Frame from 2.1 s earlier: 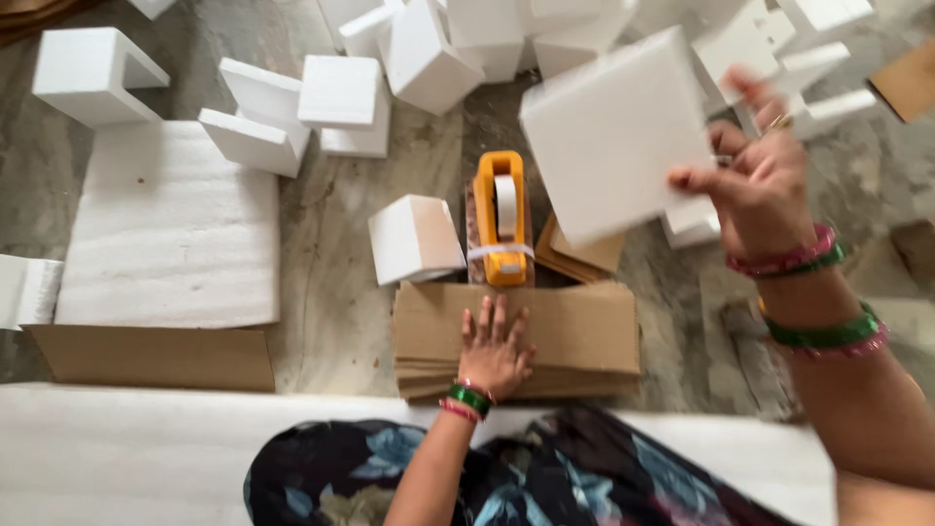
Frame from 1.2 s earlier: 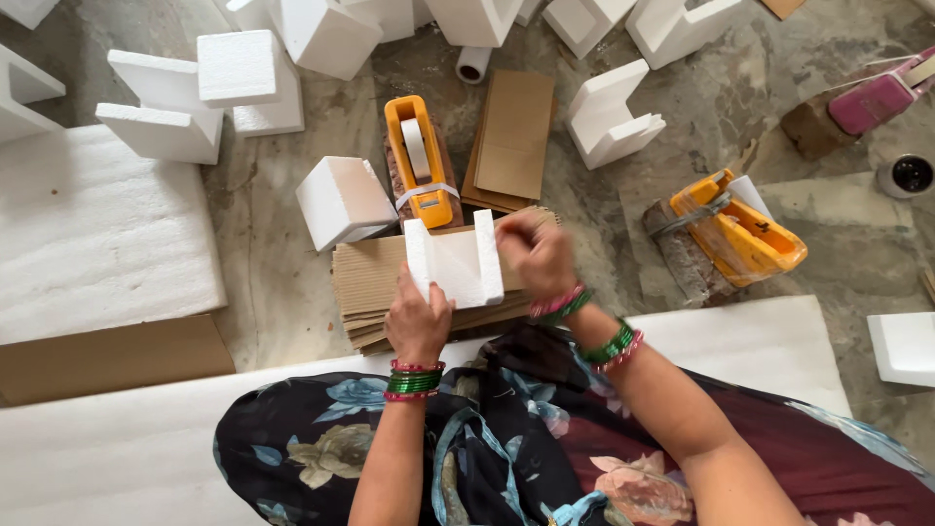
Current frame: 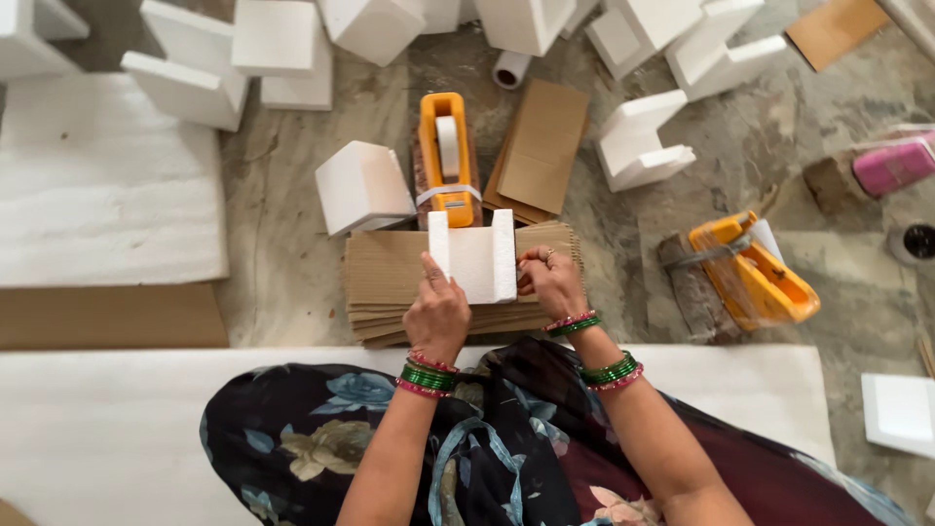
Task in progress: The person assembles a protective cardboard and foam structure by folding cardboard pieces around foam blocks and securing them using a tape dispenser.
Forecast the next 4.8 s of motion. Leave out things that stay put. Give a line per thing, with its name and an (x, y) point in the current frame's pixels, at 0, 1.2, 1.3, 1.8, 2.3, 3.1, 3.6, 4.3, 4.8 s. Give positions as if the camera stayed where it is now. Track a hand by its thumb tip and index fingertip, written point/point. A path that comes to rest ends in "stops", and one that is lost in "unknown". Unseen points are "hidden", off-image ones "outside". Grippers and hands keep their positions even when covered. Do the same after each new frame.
white U-shaped foam block: (472, 260) (472, 265) (473, 265) (481, 282) (480, 286) (483, 285) (478, 282) (503, 265) (499, 264)
left hand: (451, 279)/(419, 253) (376, 289)/(346, 283) (416, 296)/(408, 282) (485, 323)/(418, 272) (490, 343)/(428, 260) (474, 332)/(450, 241) (479, 330)/(459, 239) (497, 314)/(471, 222) (495, 313)/(468, 222)
right hand: (519, 266)/(521, 260) (498, 258)/(524, 220) (496, 256)/(520, 218) (498, 279)/(521, 252) (510, 303)/(535, 281) (479, 276)/(506, 233) (476, 285)/(500, 227) (553, 191)/(573, 185) (547, 189)/(575, 189)

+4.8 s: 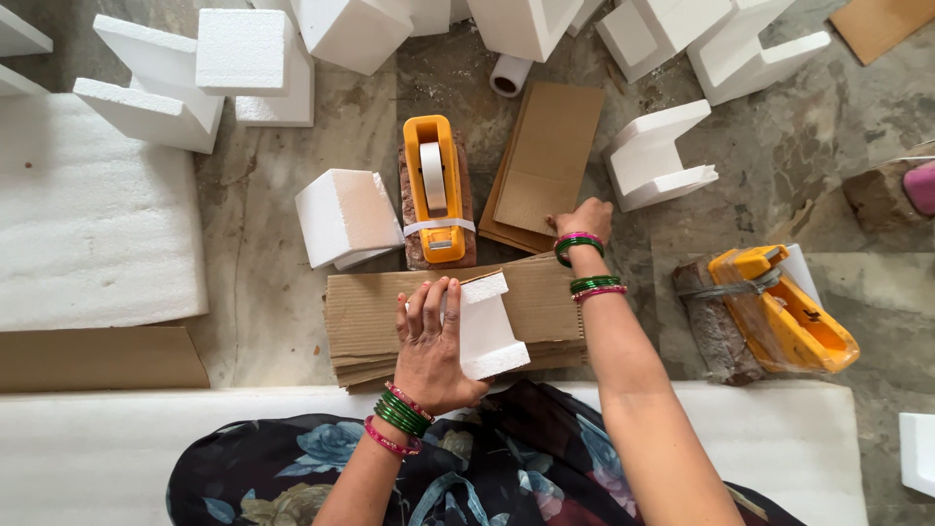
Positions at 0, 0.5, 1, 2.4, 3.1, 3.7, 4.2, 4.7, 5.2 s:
smooth brown cardboard piece: (549, 158) (549, 158) (481, 278) (485, 306) (487, 312) (481, 299) (480, 306) (483, 302) (494, 290)
left hand: (482, 376)/(449, 281) (484, 386)/(450, 287) (493, 382)/(476, 305) (439, 318)/(421, 291) (455, 315)/(418, 285) (454, 313)/(414, 286) (455, 311)/(413, 286) (468, 315)/(414, 285) (460, 307)/(423, 279)
right hand: (547, 217)/(579, 215) (584, 267)/(587, 256) (491, 325)/(522, 286) (488, 331)/(508, 310) (507, 309)/(517, 286) (548, 421)/(530, 343) (537, 335)/(512, 312) (538, 337)/(512, 311) (547, 416)/(550, 344)

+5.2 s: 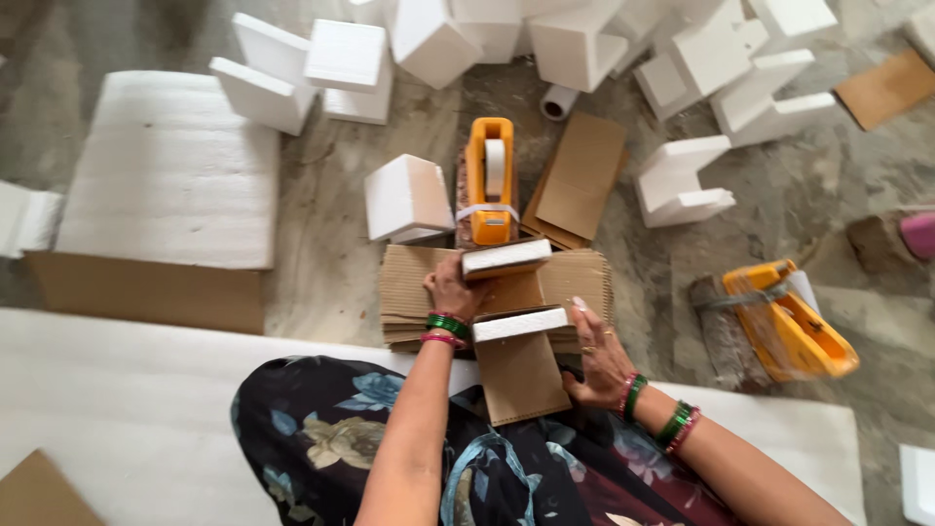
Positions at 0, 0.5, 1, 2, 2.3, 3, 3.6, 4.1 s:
white U-shaped foam block: (513, 291) (511, 285) (502, 289) (488, 287) (480, 274) stops
long corrugated cardboard strip: (519, 348) (513, 340) (501, 306) (488, 304) (487, 297) (485, 280) stops
smooth brown cardboard piece: (513, 292) (508, 287) (499, 292) (493, 286) (491, 282) stops
left hand: (494, 280)/(465, 252) (488, 282)/(462, 246) (475, 278)/(463, 244) (480, 268)/(482, 240) (484, 273)/(473, 235) (484, 274)/(463, 224) (478, 282)/(460, 230) (485, 289)/(462, 227)
right hand: (566, 374)/(578, 305) (532, 412)/(541, 348) (528, 334)/(512, 307) (513, 318)/(506, 237) (471, 307)/(490, 236) (485, 200)/(492, 207) (507, 285)/(508, 288) (502, 273)/(509, 269)

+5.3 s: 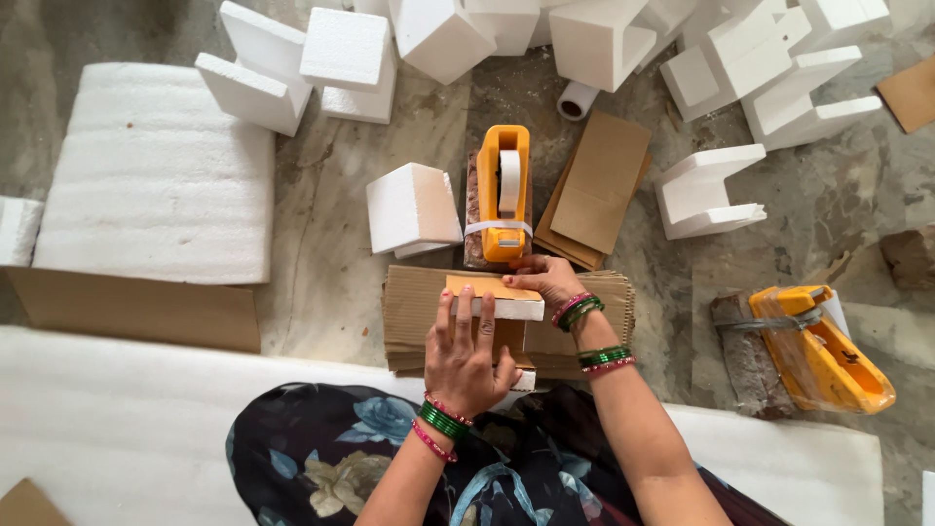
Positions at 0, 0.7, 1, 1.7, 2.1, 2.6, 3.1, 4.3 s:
white U-shaped foam block: (497, 338) (522, 316) (519, 314) (516, 315) (516, 312) (516, 318) stops
long corrugated cardboard strip: (494, 292) (506, 347) (511, 370) (508, 370) (505, 370) (503, 376) (507, 380) (505, 372)
smooth brown cardboard piece: (507, 339) (531, 317) (515, 313) (510, 316) (518, 313) (511, 318) stops
left hand: (504, 349)/(485, 289) (536, 322)/(512, 265) (504, 237)/(494, 235) (514, 206)/(516, 206) (506, 310)/(503, 309) (491, 307)/(492, 304) (469, 245)/(468, 241) (502, 270)/(477, 256)
right hand: (512, 281)/(515, 271) (527, 294)/(533, 271) (528, 295)/(536, 275) (527, 295)/(532, 276) (525, 298)/(532, 276) (527, 299)/(529, 279) (532, 301)/(534, 279) (538, 300)/(537, 285)

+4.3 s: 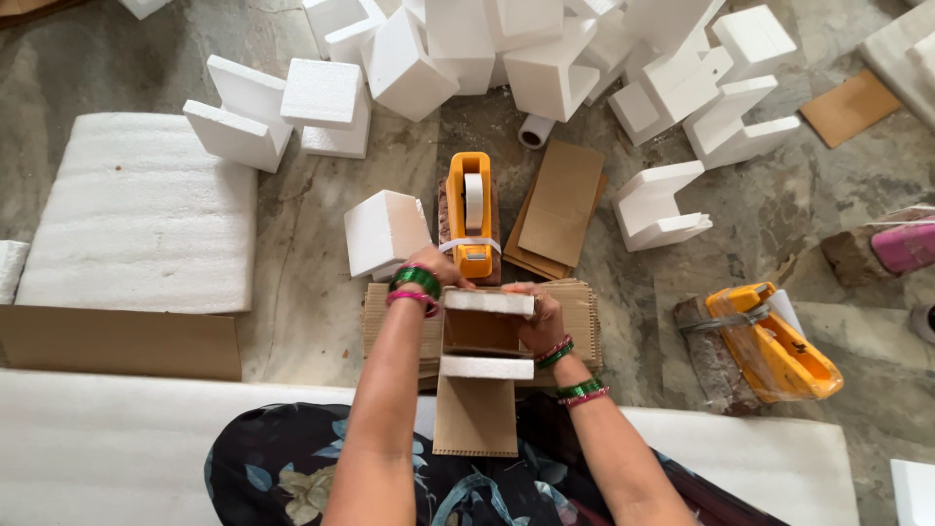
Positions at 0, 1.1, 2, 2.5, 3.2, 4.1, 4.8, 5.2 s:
white U-shaped foam block: (488, 333) (476, 336) (462, 336) stops
long corrugated cardboard strip: (478, 386) (471, 352) stops
smooth brown cardboard piece: (482, 333) (475, 336) (467, 337) stops
left hand: (470, 287)/(446, 275) (469, 362)/(455, 347) (438, 315)/(457, 287) (447, 312)/(453, 289) (434, 316)/(452, 291) stops
right hand: (506, 314)/(503, 299) (506, 338)/(524, 317) (483, 234)/(484, 241) (485, 304)/(485, 304) (485, 340)/(486, 344) (476, 340)/(476, 338) (475, 338)/(478, 341) (478, 328)/(481, 331)

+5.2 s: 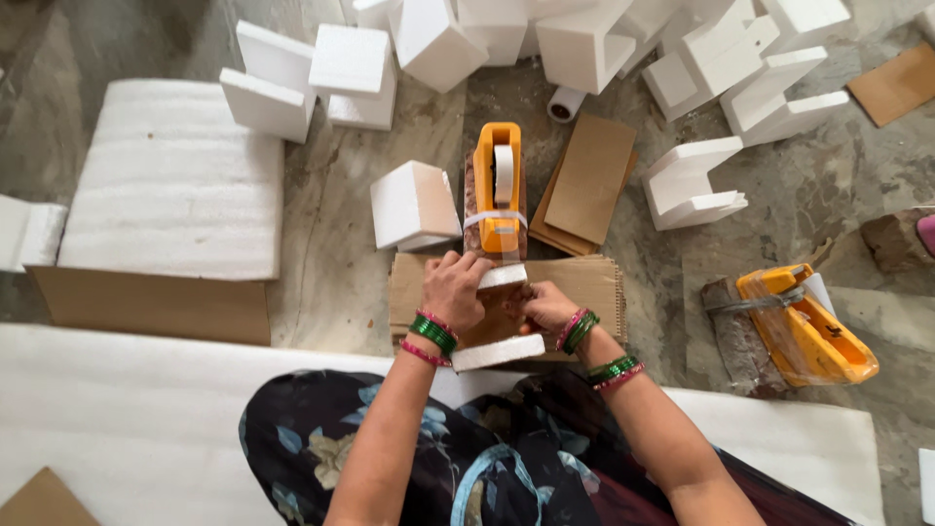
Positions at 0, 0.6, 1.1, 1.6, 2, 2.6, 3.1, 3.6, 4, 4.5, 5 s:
white U-shaped foam block: (494, 314) (496, 315) (495, 321) (499, 334) (525, 304) (518, 299) (518, 297) (521, 302) (523, 305) (519, 311) (522, 316)
long corrugated cardboard strip: (494, 324) (496, 325) (495, 328) (504, 332) (525, 315) (517, 309) (516, 307) (521, 312) (523, 316) (518, 321) (521, 326)
smooth brown cardboard piece: (494, 314) (500, 315) (498, 320) (505, 335) (530, 306) (515, 301) (523, 297) (523, 303) (520, 310) stops
left hand: (469, 291)/(488, 268) (473, 291)/(492, 267) (474, 292)/(493, 271) (476, 296)/(502, 277) (511, 278)/(530, 257) (509, 215)/(508, 215) (506, 291)/(505, 289) (507, 286)/(506, 286) (525, 267)/(491, 231) (502, 246)/(496, 248) (495, 268)/(475, 259)
right hand: (507, 303)/(509, 306) (522, 283)/(527, 278) (503, 242)/(508, 251) (507, 282)/(509, 264) (556, 290)/(547, 257) (538, 279)/(537, 256) (537, 276)/(538, 256) (541, 282)/(541, 258) stops

